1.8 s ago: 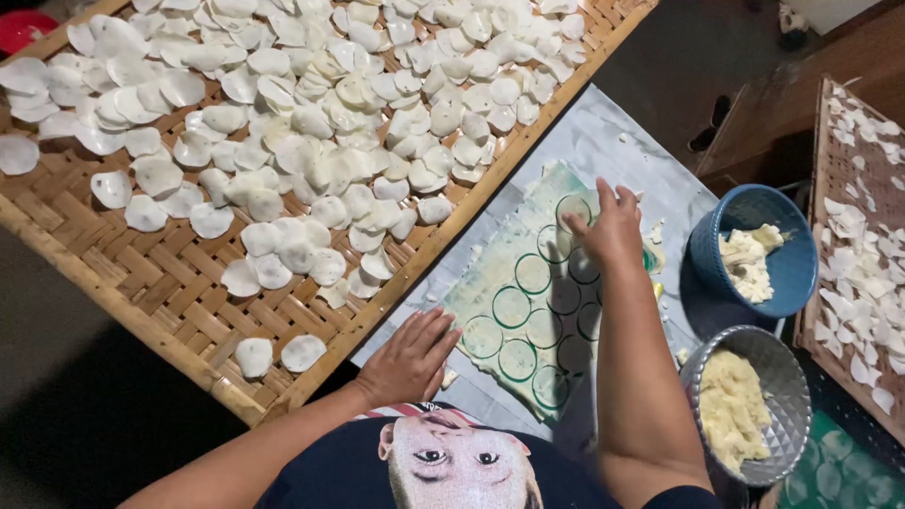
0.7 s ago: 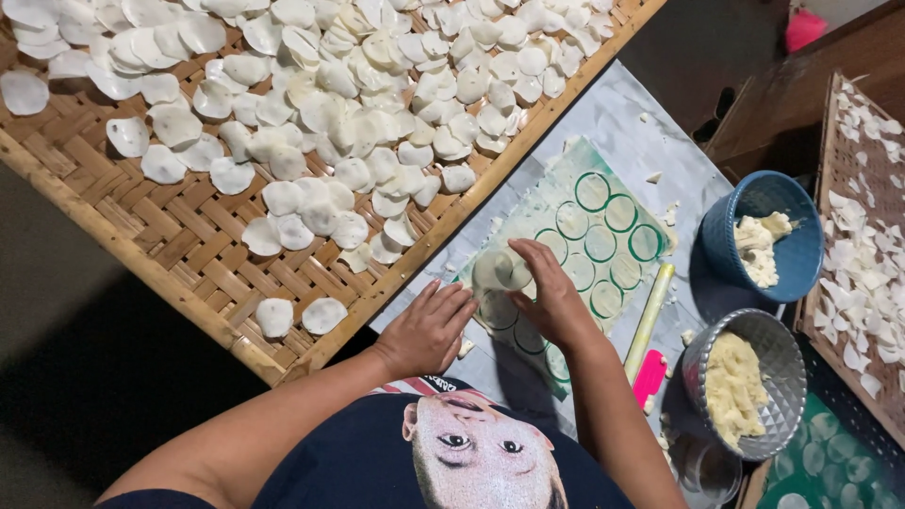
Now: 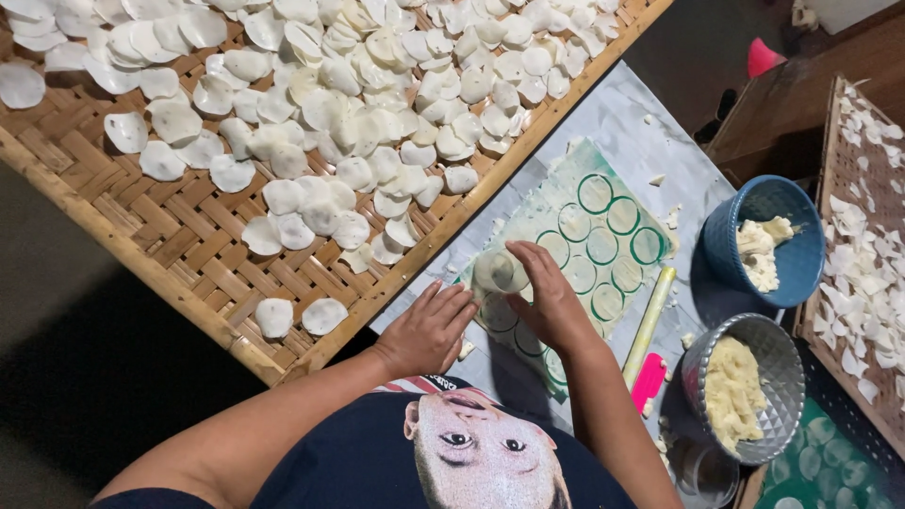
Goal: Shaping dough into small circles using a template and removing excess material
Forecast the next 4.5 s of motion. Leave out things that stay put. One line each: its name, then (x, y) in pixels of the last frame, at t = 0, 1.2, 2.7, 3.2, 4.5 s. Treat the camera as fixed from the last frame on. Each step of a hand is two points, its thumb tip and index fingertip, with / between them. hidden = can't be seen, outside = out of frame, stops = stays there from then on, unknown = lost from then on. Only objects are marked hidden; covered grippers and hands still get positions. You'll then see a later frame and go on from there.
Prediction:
left hand: (462, 331)/(478, 302) (462, 330)/(467, 306) (205, 228)/(95, 205) (159, 247)/(115, 247) (182, 248)/(118, 257)
right hand: (511, 297)/(506, 242) (490, 221)/(501, 183) (477, 240)/(468, 209) (475, 241)/(469, 203) (481, 245)/(483, 191)

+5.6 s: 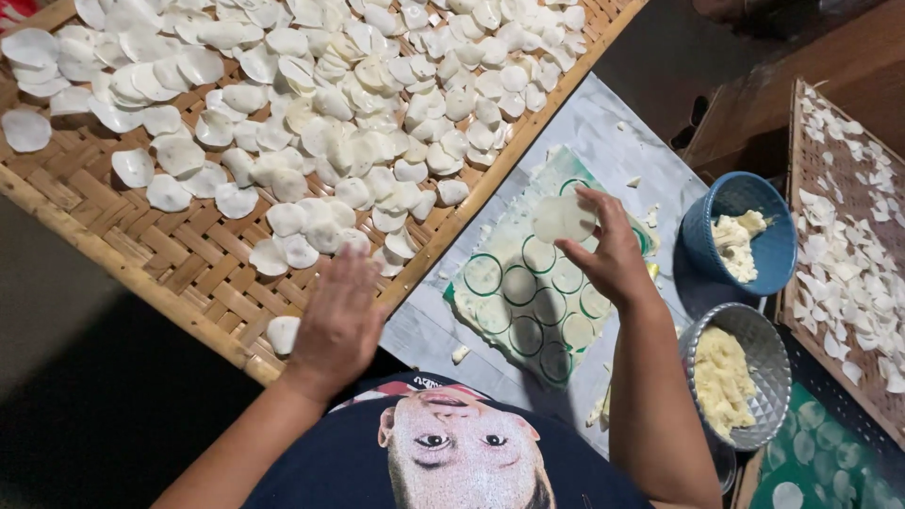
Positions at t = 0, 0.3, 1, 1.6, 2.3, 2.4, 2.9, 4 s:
translucent plastic cup cutter: (563, 218) (531, 236) (513, 245) (515, 245) hidden hidden hidden (517, 246)
left hand: (383, 304)/(380, 258) (436, 334)/(453, 306) (431, 322)/(450, 305) (434, 321)/(451, 308) (430, 324)/(449, 306) (431, 323)/(450, 306) (434, 322)/(451, 306) (434, 327)/(449, 313)
right hand: (557, 244)/(578, 189) (532, 259)/(528, 203) (527, 269)/(512, 218) (499, 249)/(521, 186) (492, 205)/(503, 168) (492, 207)/(502, 168) (488, 209)/(496, 169) (514, 217)/(531, 181)

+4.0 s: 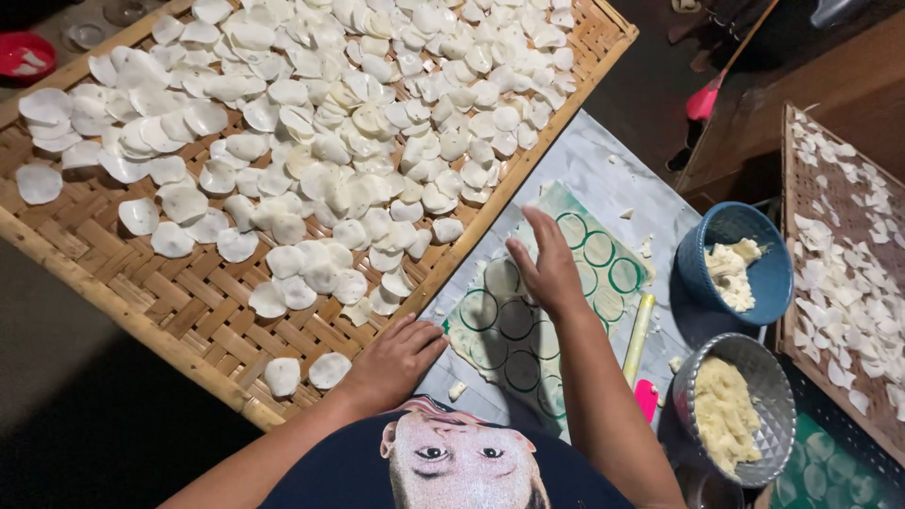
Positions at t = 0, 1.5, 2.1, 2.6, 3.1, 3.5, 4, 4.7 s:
translucent plastic cup cutter: (511, 273) (534, 243) (532, 242) (533, 241) hidden hidden hidden (540, 237)
right hand: (506, 244)/(523, 208) (547, 267)/(539, 216) (544, 265)/(534, 215) (535, 210)/(542, 177) (520, 199)/(529, 167) (517, 200)/(525, 167) (516, 200)/(524, 167) (537, 251)/(551, 204)

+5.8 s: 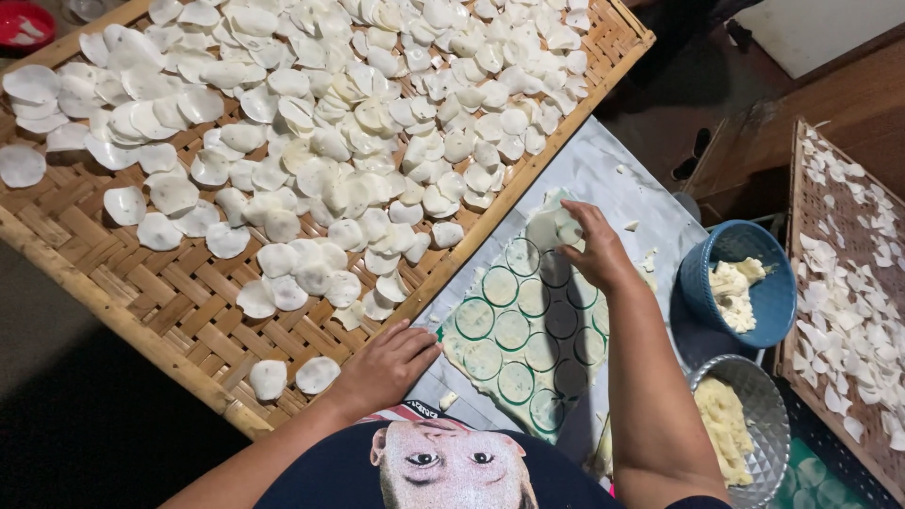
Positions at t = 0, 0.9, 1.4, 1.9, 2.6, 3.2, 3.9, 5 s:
right hand: (561, 250)/(562, 199) (556, 250)/(560, 201) (566, 262)/(568, 207) (559, 255)/(561, 207) (549, 217)/(569, 179) (540, 201)/(548, 176) stops

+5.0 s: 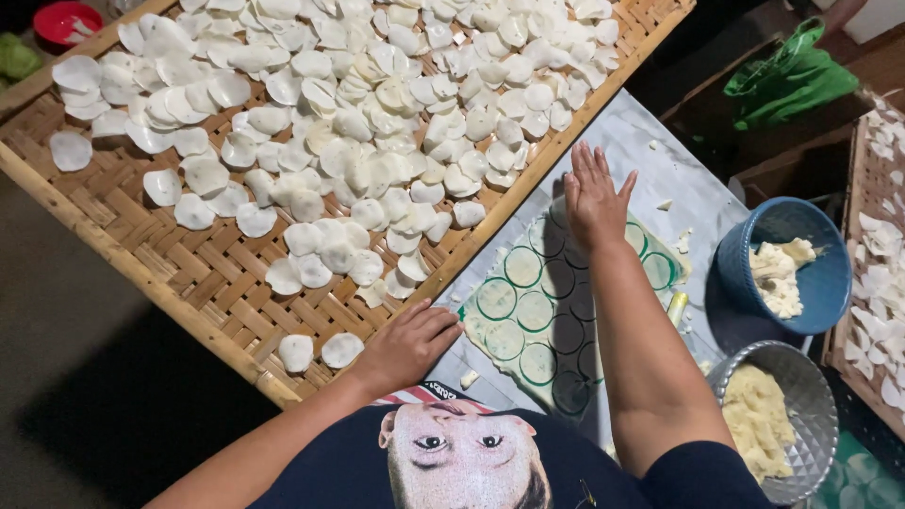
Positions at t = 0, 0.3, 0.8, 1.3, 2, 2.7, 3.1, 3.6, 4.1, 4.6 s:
translucent plastic cup cutter: hidden hidden (588, 196) (691, 392) (691, 399) (697, 395) (705, 448) (702, 441) stops
left hand: (447, 338)/(462, 326) (447, 338)/(462, 327) (446, 341)/(461, 329) (467, 330)/(484, 315) (463, 321)/(488, 306) (464, 327)/(487, 312) (466, 331)/(488, 316) (466, 330)/(486, 308) stops
right hand: (567, 177)/(575, 147) (562, 179)/(569, 149) (573, 200)/(614, 157) (663, 387)/(721, 376) (655, 393)/(700, 375) (672, 386)/(710, 389) (676, 432)/(701, 445) (617, 378)/(617, 370) (606, 398)/(612, 402) (587, 406)/(603, 399)

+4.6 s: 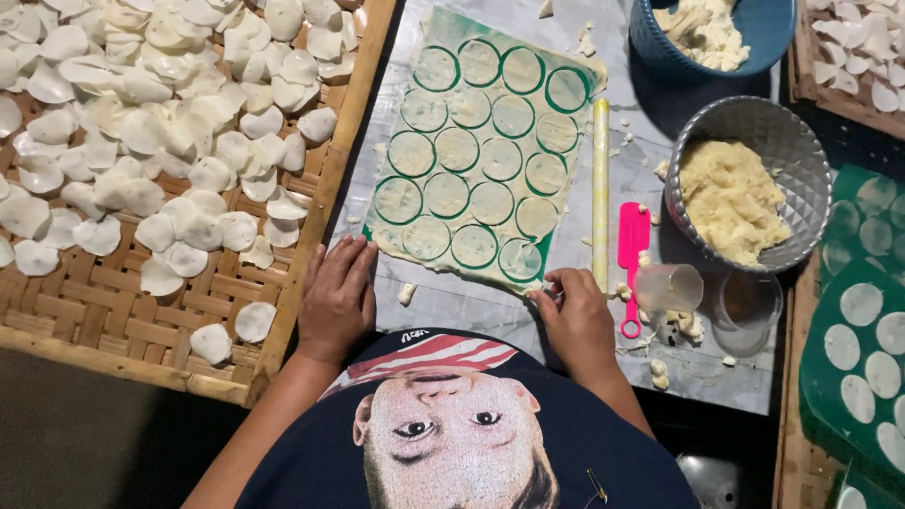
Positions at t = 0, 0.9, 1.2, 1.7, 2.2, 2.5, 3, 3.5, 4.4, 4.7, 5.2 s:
excess dough trimming: (537, 288) (515, 283) (504, 286) (490, 278) (489, 277) (485, 276) (525, 298) (508, 231) (538, 200) (558, 164) (529, 164)
right hand: (534, 298)/(549, 284) (522, 283)/(528, 269) (502, 293)/(508, 285) (487, 290)/(496, 270) (488, 288)/(498, 275) (482, 285)/(494, 279) (529, 305)/(528, 297) (506, 235)/(512, 224) (543, 202)/(552, 198) (565, 162)/(565, 154) (521, 194)/(527, 186)

